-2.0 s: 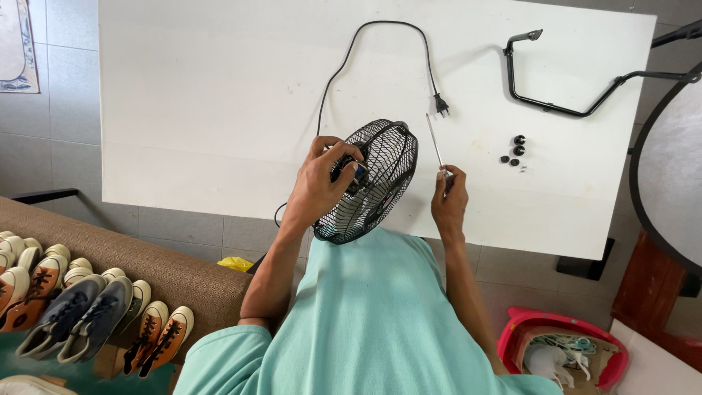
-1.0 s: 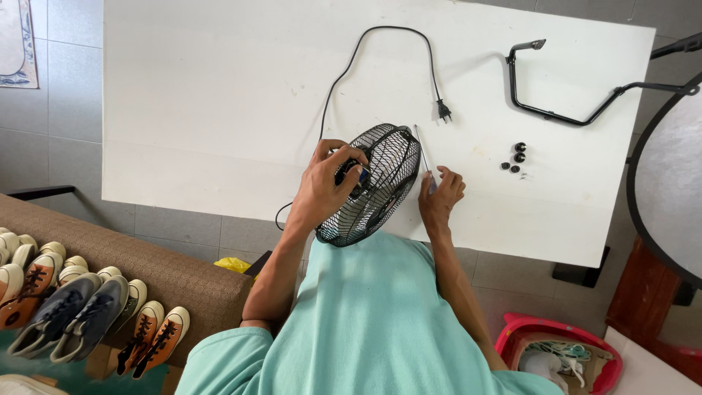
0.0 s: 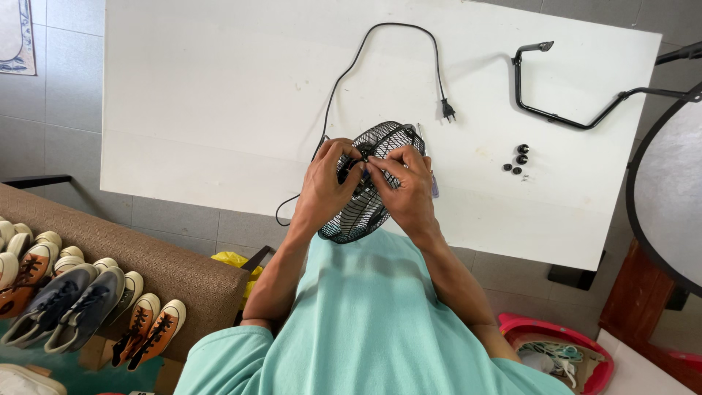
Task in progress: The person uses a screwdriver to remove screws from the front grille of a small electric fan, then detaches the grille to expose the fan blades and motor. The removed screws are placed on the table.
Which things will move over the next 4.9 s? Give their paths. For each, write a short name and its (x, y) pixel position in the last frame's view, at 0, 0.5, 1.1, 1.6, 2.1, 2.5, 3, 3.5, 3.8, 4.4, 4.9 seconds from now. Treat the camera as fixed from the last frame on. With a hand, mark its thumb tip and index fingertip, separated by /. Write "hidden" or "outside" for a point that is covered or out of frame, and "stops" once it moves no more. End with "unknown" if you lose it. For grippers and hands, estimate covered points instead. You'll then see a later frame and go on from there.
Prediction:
small silver screw: (366, 161) (366, 161) (365, 162) (368, 160) (368, 162) (369, 162) (370, 162) (372, 166) (384, 181) (417, 204) (418, 201)
right hand: (368, 169)/(370, 159) (366, 166)/(372, 164) (367, 166)/(372, 163) (367, 167)/(374, 156) (366, 166)/(375, 168) (368, 166)/(375, 164) (369, 166)/(375, 160) (374, 172)/(379, 166) (393, 184)/(390, 174) (421, 212)/(429, 209) (420, 213)/(418, 196)

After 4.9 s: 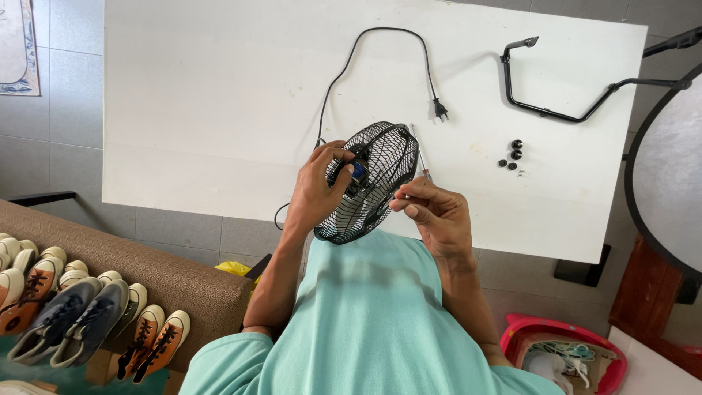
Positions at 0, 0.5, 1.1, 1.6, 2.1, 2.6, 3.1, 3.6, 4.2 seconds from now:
small black electric fan: (366, 182) (367, 183) (367, 183) (367, 183) (365, 181) (366, 181) (374, 182) (380, 180) (383, 180)
small silver screw: (407, 197) (409, 209) (412, 224) (425, 209) (435, 198) (439, 189) hidden hidden (521, 180)
right hand: (410, 209)/(407, 193) (413, 210)/(414, 199) (415, 222)/(448, 203) (442, 174)/(430, 158) (473, 172)/(429, 144) (477, 171)/(432, 145) (445, 188)/(446, 176) (480, 187)/(472, 189) (520, 182)/(521, 181)

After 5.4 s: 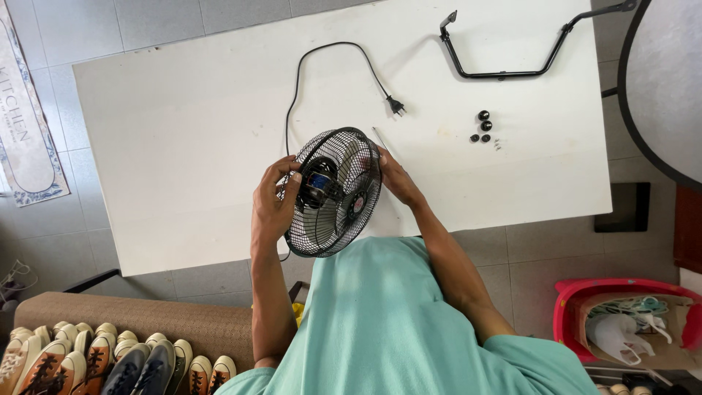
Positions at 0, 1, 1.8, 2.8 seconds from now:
small black electric fan: (332, 192) (319, 175) (328, 163) (329, 176)
left hand: (297, 173)/(299, 167) (258, 168)/(263, 150) (254, 154)/(279, 142) (259, 150)/(277, 132)
right hand: (384, 157)/(370, 149) (384, 147)/(366, 151) (426, 129)/(384, 127) (393, 189)/(379, 185)

